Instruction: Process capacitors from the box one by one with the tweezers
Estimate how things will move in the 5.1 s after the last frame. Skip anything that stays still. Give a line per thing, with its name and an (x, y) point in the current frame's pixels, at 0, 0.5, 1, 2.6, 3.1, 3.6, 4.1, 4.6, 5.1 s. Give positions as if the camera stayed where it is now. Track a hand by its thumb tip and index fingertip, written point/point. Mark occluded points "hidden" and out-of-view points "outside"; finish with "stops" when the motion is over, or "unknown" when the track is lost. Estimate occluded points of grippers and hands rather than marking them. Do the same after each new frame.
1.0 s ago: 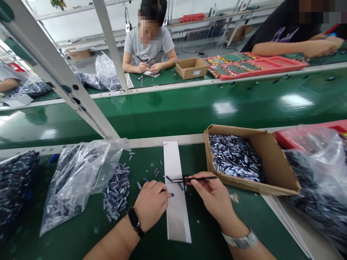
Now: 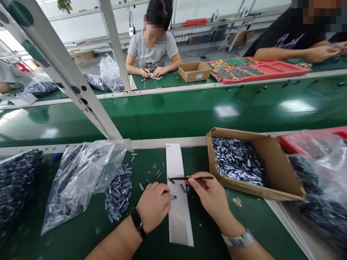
black tweezers: (191, 178) (198, 186) (196, 186) (201, 192) (282, 197) (191, 192) (190, 192) (197, 187) (195, 186)
small dark blue capacitor: (172, 181) (172, 181) (172, 181) (172, 181) (168, 182) (173, 194) stops
left hand: (164, 198)/(174, 199) (165, 196)/(171, 198) (165, 196)/(172, 199) (164, 196)/(171, 195) (168, 190)/(170, 191) (167, 193)/(173, 192) (166, 194)/(171, 197) stops
right hand: (189, 176)/(190, 179) (196, 181)/(198, 184) (193, 182)/(195, 186) (196, 190)/(195, 193) (244, 182)/(248, 185) (190, 188)/(188, 191) (186, 186)/(190, 191) (194, 181)/(198, 185) (193, 180)/(197, 184)

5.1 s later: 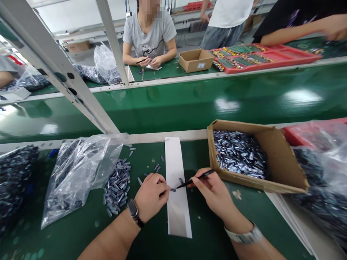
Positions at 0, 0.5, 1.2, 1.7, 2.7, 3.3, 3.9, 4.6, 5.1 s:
black tweezers: (195, 180) (195, 180) (198, 182) (195, 183) (188, 185) (196, 181) (193, 181) (196, 182) (196, 180)
left hand: (165, 188)/(170, 192) (164, 189)/(171, 192) (163, 187)/(168, 187) (153, 173)/(156, 177) (166, 189)/(165, 194) (165, 189)/(166, 196) (166, 189)/(166, 196) (164, 193)/(170, 195) (165, 190)/(171, 193)

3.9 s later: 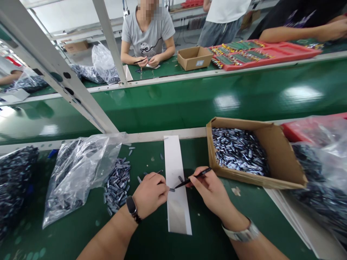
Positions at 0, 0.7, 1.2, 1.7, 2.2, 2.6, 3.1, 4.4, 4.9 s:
black tweezers: (192, 178) (195, 180) (195, 177) (193, 179) (193, 179) (192, 180) (192, 180) (210, 181) (188, 185)
left hand: (166, 187)/(166, 194) (163, 191)/(170, 193) (164, 189)/(171, 192) (165, 190)/(170, 192) (165, 190)/(169, 192) (165, 190)/(170, 192) (165, 192)/(170, 193) (166, 191)/(169, 194) (165, 194)/(170, 193)
right hand: (190, 174)/(194, 176) (194, 175)/(196, 176) (194, 173)/(198, 173) (191, 174)/(194, 176) (190, 174)/(194, 176) (191, 175)/(194, 178) (192, 175)/(194, 177) (208, 178)/(212, 178) (186, 180)/(187, 183)

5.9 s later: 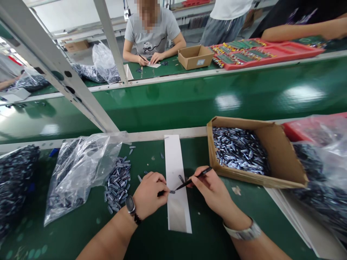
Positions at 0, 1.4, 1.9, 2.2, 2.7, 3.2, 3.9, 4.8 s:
black tweezers: (194, 179) (191, 181) (202, 180) (200, 182) (197, 183) (198, 182) (198, 184) (192, 184)
left hand: (164, 191)/(169, 195) (162, 191)/(171, 194) (153, 180)/(161, 178) (144, 174)/(149, 176) (169, 190)/(173, 192) (166, 191)/(171, 189) stops
right hand: (191, 174)/(194, 177) (190, 176)/(191, 179) (203, 177)/(205, 179) unknown

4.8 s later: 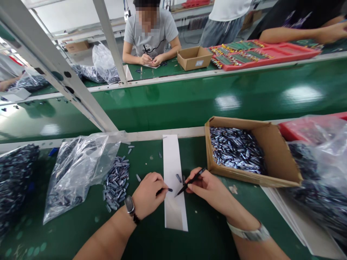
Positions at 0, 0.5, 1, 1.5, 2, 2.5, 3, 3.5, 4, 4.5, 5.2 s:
black tweezers: (190, 183) (189, 182) (193, 180) (190, 178) (191, 179) (191, 183) (195, 182) (307, 179) (254, 175) (191, 174) (189, 183)
small dark blue capacitor: (178, 178) (178, 178) (178, 178) (178, 178) (178, 178) (178, 178) (178, 178) (174, 179) (170, 179) (169, 176) (172, 182)
left hand: (164, 188)/(169, 191) (164, 188)/(169, 192) (164, 188)/(168, 193) (164, 189)/(169, 192) (164, 189)/(169, 192) (165, 189)/(170, 192) (163, 187)/(167, 188) (170, 178)/(174, 174) (168, 176)/(170, 175) (164, 178)/(172, 177) (164, 181)/(171, 183)
right hand: (180, 185)/(190, 180) (180, 184)/(190, 180) (181, 181)/(194, 177) (181, 177)/(191, 175) (179, 180)/(190, 179) (179, 183)/(188, 185) (185, 182)/(193, 182) (274, 162)/(295, 172) (237, 171)/(247, 169) (185, 175)/(194, 167) (183, 181)/(187, 181)

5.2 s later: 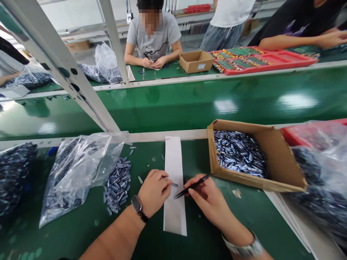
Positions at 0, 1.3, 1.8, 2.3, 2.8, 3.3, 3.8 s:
black tweezers: (192, 186) (197, 181) (196, 183) (196, 182) (197, 183) (211, 184) (227, 185)
small dark blue capacitor: (175, 185) (174, 192) (174, 193) (175, 193) (174, 192) hidden hidden
small dark blue capacitor: hidden hidden hidden hidden hidden (184, 181) (177, 186)
left hand: (166, 183)/(173, 185) (166, 190)/(170, 198) (166, 190)/(171, 197) (162, 192)/(173, 195) (160, 192)/(173, 194) (168, 181)/(182, 181) (169, 184)/(174, 190)
right hand: (187, 184)/(190, 184) (190, 178)/(195, 180) (190, 181)/(193, 182) stops

